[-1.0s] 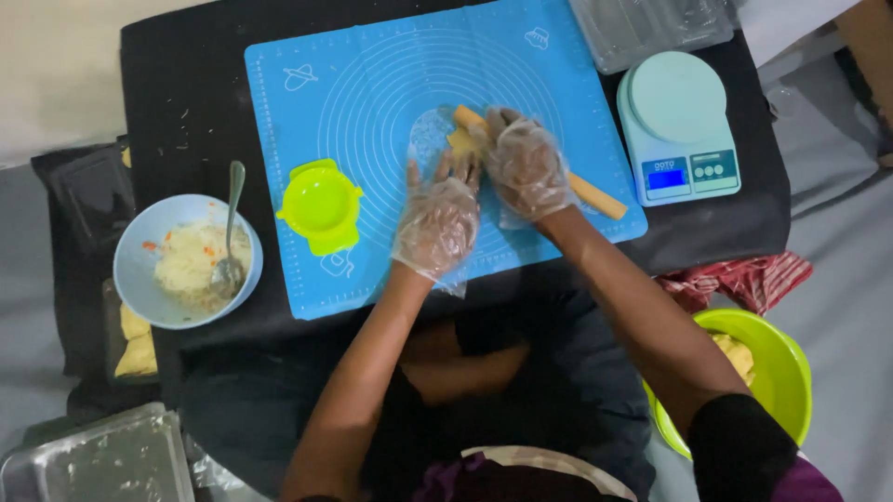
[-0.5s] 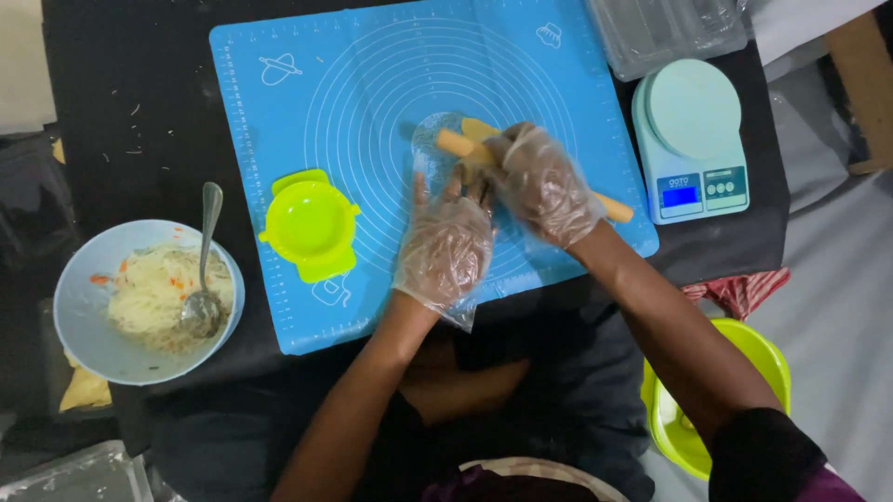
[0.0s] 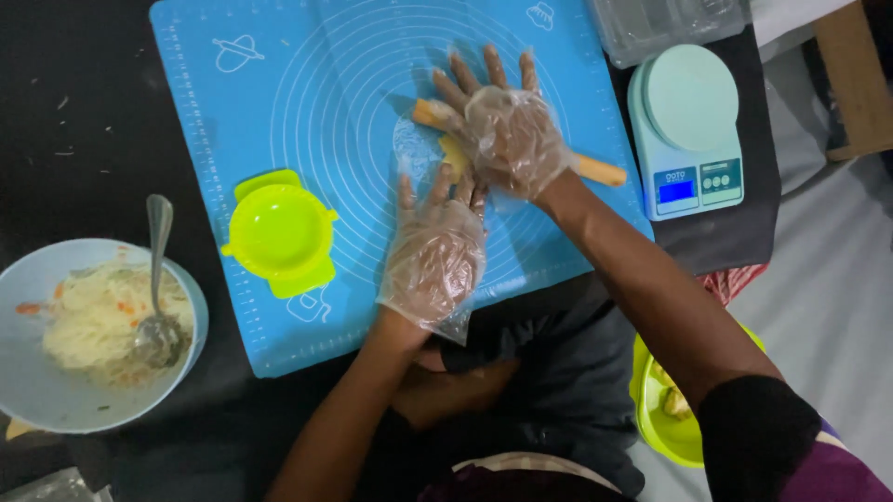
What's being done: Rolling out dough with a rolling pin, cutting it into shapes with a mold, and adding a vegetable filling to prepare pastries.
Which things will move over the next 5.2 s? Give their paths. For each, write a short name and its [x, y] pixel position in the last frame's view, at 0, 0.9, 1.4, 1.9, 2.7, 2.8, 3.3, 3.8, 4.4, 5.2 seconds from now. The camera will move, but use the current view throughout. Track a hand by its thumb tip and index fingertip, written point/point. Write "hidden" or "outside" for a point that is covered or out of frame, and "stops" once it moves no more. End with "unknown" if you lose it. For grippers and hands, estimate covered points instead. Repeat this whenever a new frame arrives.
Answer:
wooden rolling pin: [519, 144] [519, 154] [516, 107] [526, 121] [510, 94] [508, 80] [511, 118] [517, 171] [523, 124] [509, 189]
left hand: [482, 236]/[487, 182] [465, 230]/[478, 180] [475, 240]/[483, 176] [480, 184]/[458, 115] [457, 31]/outside [452, 6]/outside [465, 66]/[454, 17] [463, 167]/[445, 100] [472, 81]/[452, 27] [449, 184]/[435, 126]
right hand: [444, 128]/[434, 73] [476, 126]/[482, 106] [465, 58]/[456, 13] [526, 133]/[536, 125] [504, 88]/[499, 59] [494, 61]/[509, 69] [494, 123]/[498, 90] [514, 177]/[509, 156] [521, 120]/[517, 133] [515, 200]/[506, 184]

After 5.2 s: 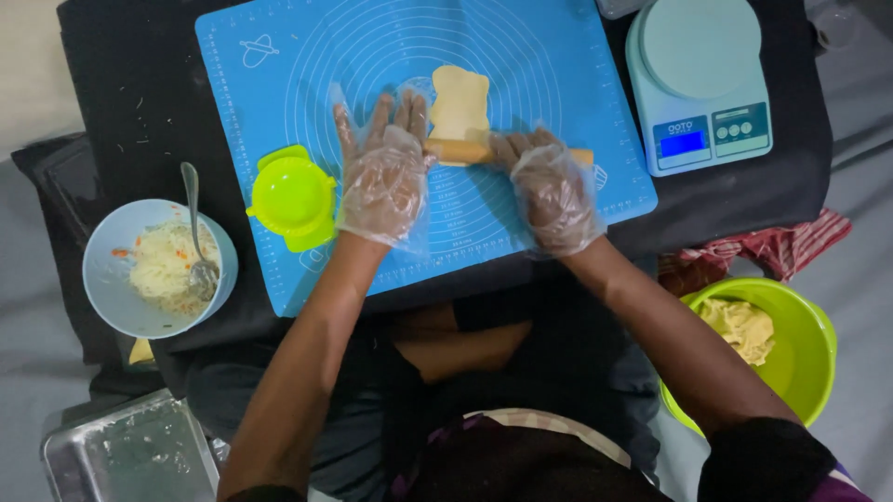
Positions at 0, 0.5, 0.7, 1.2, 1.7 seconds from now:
wooden rolling pin: [491, 153] [486, 95] [484, 105] [483, 165] [476, 101]
left hand: [435, 152]/[419, 98] [447, 51]/[433, 6] [441, 72]/[426, 24] [436, 165]/[415, 111] [444, 59]/[425, 4]
right hand: [495, 163]/[487, 148] [508, 104]/[485, 78] [502, 116]/[488, 94] [520, 147]/[554, 117] [507, 110]/[495, 85]

